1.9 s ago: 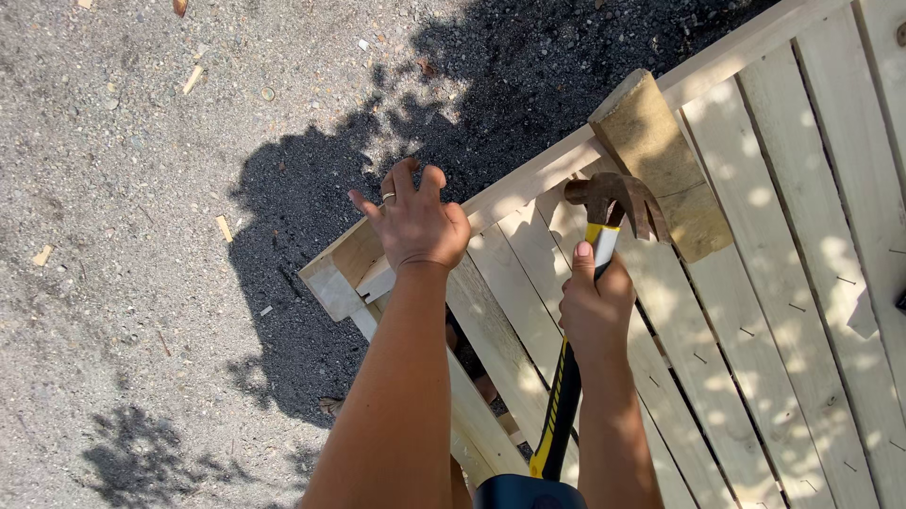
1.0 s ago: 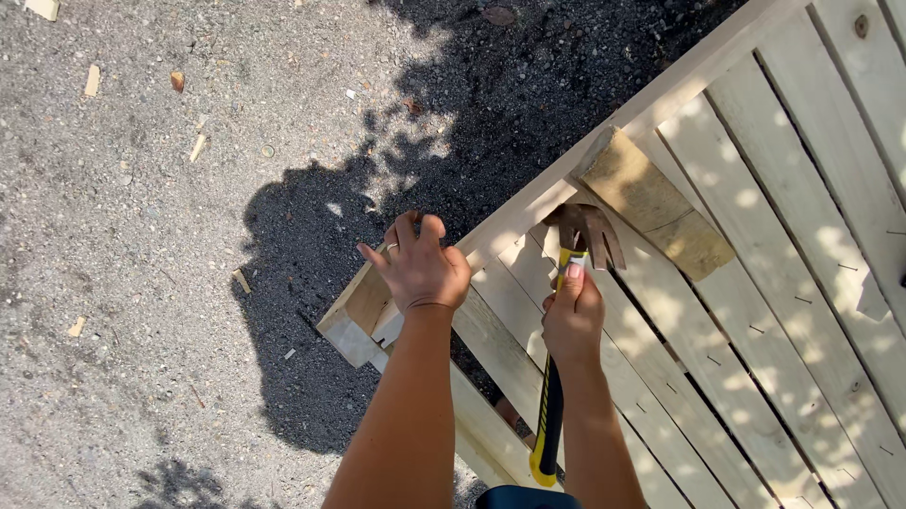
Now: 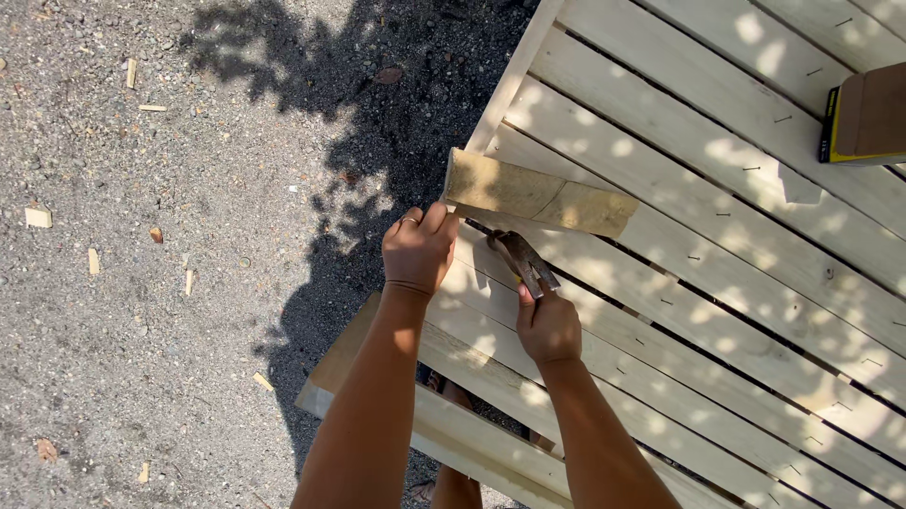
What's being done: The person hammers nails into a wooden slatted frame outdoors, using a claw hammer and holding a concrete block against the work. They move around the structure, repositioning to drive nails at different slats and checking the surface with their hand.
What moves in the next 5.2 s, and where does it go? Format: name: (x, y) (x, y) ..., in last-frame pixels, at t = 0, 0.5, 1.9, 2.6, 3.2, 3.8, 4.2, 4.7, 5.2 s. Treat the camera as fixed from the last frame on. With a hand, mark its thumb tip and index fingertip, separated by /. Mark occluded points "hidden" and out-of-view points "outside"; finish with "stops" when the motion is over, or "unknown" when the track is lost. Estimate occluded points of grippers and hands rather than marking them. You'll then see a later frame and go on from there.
claw hammer with yellow and black handle: (531, 276) (531, 278) (635, 390) (783, 441) (843, 464) outside (799, 486) (743, 466) (687, 418)
wedge-shaped block: (538, 194) (538, 194) (500, 305) (553, 287) (629, 306) (646, 319) (640, 342) (623, 321) (599, 299)
left hand: (450, 230)/(447, 228) (451, 230)/(440, 230) (481, 302)/(496, 269) (548, 283)/(553, 239) (607, 314)/(631, 281) (601, 327)/(631, 301) (618, 347)/(630, 319) (586, 325)/(614, 308) (577, 303)/(596, 278)
right hand: (520, 287)/(529, 282) (522, 286)/(531, 284) (636, 390)/(625, 416) (816, 461)/(732, 443) (901, 495)/(785, 457) outside/(830, 502) (812, 481)/(741, 458) (748, 452)/(699, 455) (697, 426)/(665, 440)

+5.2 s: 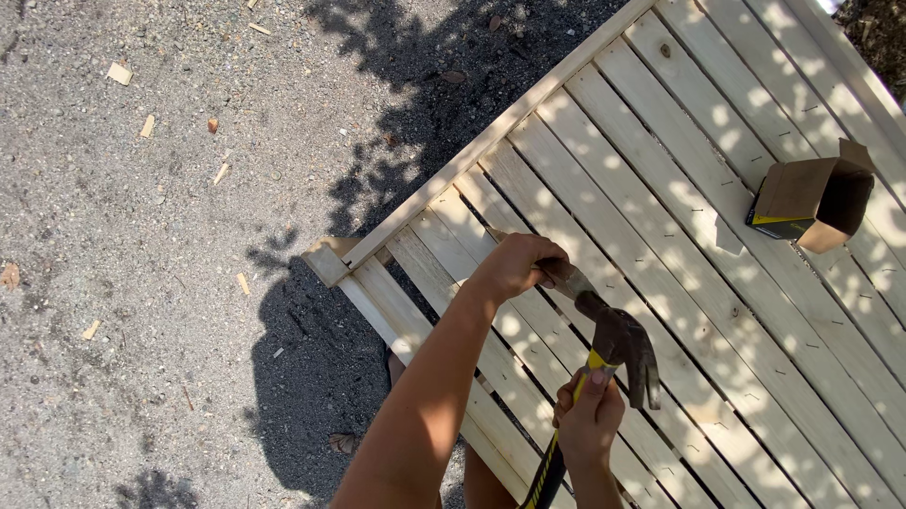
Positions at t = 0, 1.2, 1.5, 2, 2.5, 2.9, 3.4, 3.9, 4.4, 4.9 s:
claw hammer with yellow and black handle: (599, 368) (630, 409) (635, 415) (617, 419) (589, 400) (499, 325) (487, 288) (483, 332) (476, 311) (521, 367)
wedge-shaped block: (561, 274) (554, 281) (564, 281) (553, 254) (545, 247) (523, 233) (575, 270) (594, 292) (576, 285) (580, 285)
left hand: (543, 272)/(564, 255) (565, 298)/(551, 263) (568, 291)/(556, 266) (564, 280)/(545, 241) (558, 299)/(537, 221) (425, 244)/(426, 212) (581, 299)/(551, 242) (597, 310)/(601, 273) (575, 305)/(573, 264) (579, 298)/(581, 256)
right hand: (604, 367)/(577, 388) (651, 412)/(609, 421) (656, 414)/(616, 422) (634, 416)/(597, 427) (589, 398)/(569, 413) (484, 325)/(488, 348) (485, 344)/(489, 338) (469, 350)/(474, 351) (478, 361)/(475, 362) (488, 380)/(486, 392)

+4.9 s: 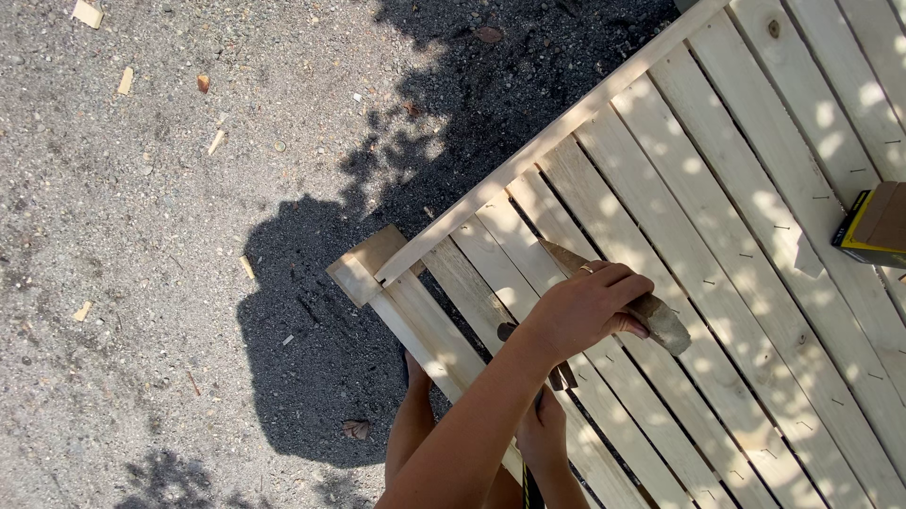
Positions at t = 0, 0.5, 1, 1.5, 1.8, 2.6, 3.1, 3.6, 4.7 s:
claw hammer with yellow and black handle: (555, 376) (529, 276) (529, 271) (530, 264) (543, 273) (515, 354) (583, 379) (695, 274) (683, 257)
wedge-shaped block: (640, 308) (659, 311) (657, 313) (587, 264) (587, 262) (739, 310) (637, 259) (615, 252) (615, 252)
left hand: (648, 332)/(653, 283) (655, 314)/(687, 295) (653, 311)/(680, 288) (662, 301)/(663, 304) (660, 296)/(667, 293) (755, 339)/(727, 295) (623, 238)/(592, 212) (531, 286)/(527, 248) (535, 290)/(533, 253)
right hand: (519, 389)/(515, 400) (512, 288)/(503, 302) (508, 265)/(508, 279) (508, 262)/(512, 278) (519, 261)/(516, 277) (506, 342)/(515, 350) (573, 389)/(593, 389) (680, 277)/(704, 277) (671, 265)/(694, 256)

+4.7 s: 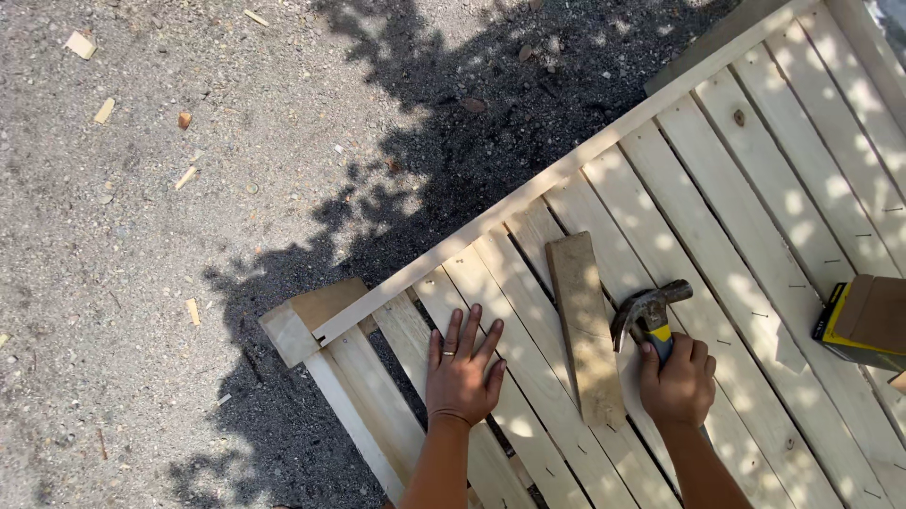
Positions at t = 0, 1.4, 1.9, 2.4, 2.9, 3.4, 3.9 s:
claw hammer with yellow and black handle: (660, 336) (627, 295) (621, 297) (628, 290) (635, 279) (697, 281) (846, 242)
wedge-shaped block: (586, 331) (574, 275) (587, 280) (515, 335) (487, 324) (581, 323) (602, 300)
left hand: (502, 361)/(501, 320) (591, 262)/(525, 263) (592, 278)/(537, 256) (510, 283)/(473, 253) (514, 283)/(447, 239) (574, 281)/(539, 254) (606, 265)/(572, 237)
right hand: (647, 345)/(671, 337) (573, 290)/(601, 276) (611, 308)/(642, 300) (613, 302)/(643, 286) (620, 289)/(618, 300) (692, 303)/(671, 287) (814, 274)/(807, 259)

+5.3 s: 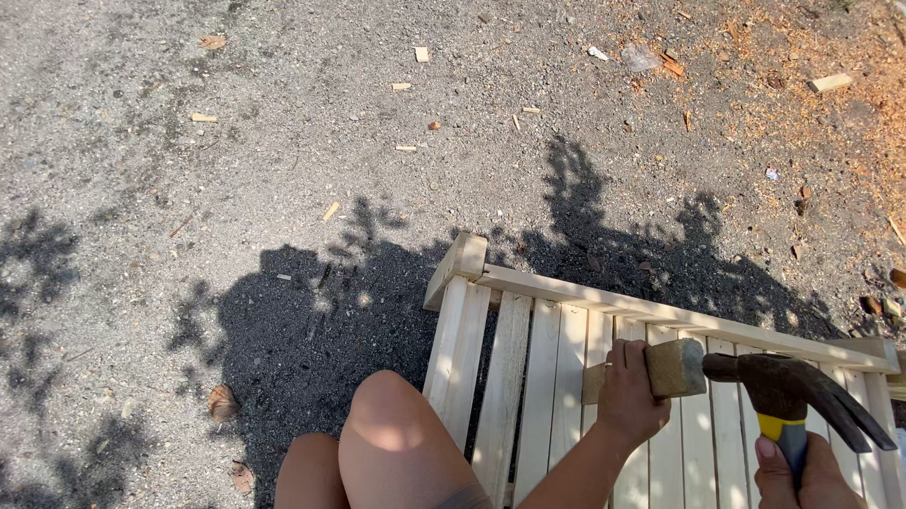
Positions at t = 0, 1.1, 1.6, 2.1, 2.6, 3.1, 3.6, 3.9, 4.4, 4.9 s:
claw hammer with yellow and black handle: (783, 431) (701, 435) (698, 471) (559, 398) (563, 358) (567, 355) (583, 360) (571, 356) (583, 350) (594, 355)
wedge-shaped block: (657, 372) (672, 382) (615, 437) stops
left hand: (665, 389)/(648, 339) (620, 379)/(612, 346) (556, 409)/(542, 358) (525, 377)/(532, 340) (530, 393)/(544, 368) (516, 382)/(515, 351) (507, 382)/(509, 345) stops
right hand: (758, 439)/(776, 444) (688, 439)/(693, 438) (676, 485)/(676, 465) (549, 419)/(567, 398) (545, 370)/(565, 365) (550, 371)/(561, 376) (566, 368)/(580, 368) (555, 366)/(567, 373) (566, 363)/(577, 374) (581, 361)/(594, 368)

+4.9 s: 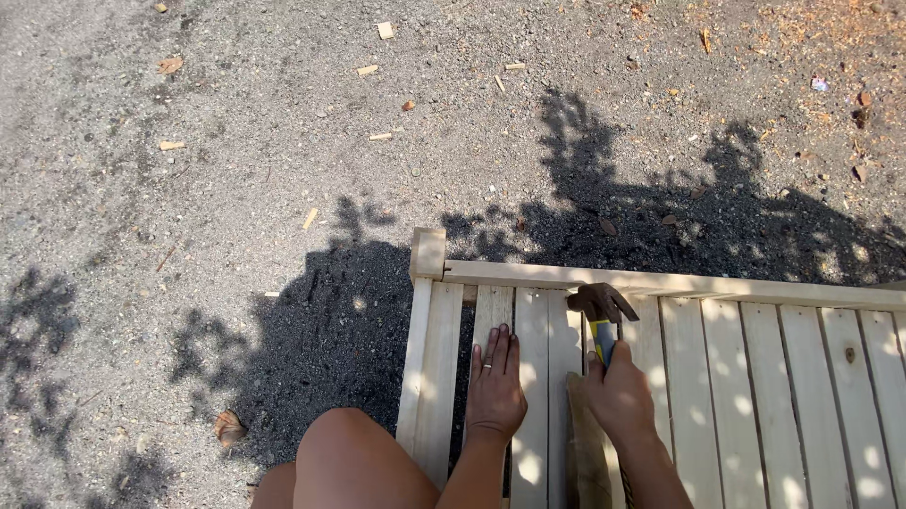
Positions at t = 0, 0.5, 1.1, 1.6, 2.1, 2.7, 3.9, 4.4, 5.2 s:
claw hammer with yellow and black handle: (603, 336) (592, 325) (630, 333) (644, 336) (632, 340) (643, 366) (629, 358) (660, 375) (626, 341)
wedge-shaped block: (587, 441) (587, 441) (587, 441) (587, 441) (587, 441) (587, 441) (569, 498) (608, 487) (591, 504)
left hand: (512, 374)/(510, 331) (507, 368)/(505, 327) (507, 368)/(506, 329) (506, 369)/(504, 329) (510, 369)/(507, 329) (520, 368)/(507, 353) (539, 372)/(531, 404) (566, 348)/(574, 402) (577, 369)/(580, 404)
right hand: (589, 346)/(606, 350) (586, 342)/(606, 348) (626, 360)/(638, 353) (626, 349)/(635, 346) (618, 353)/(631, 354) (629, 374)/(646, 384) (622, 369)/(635, 373) (649, 390)/(653, 394) (618, 356)/(632, 367)

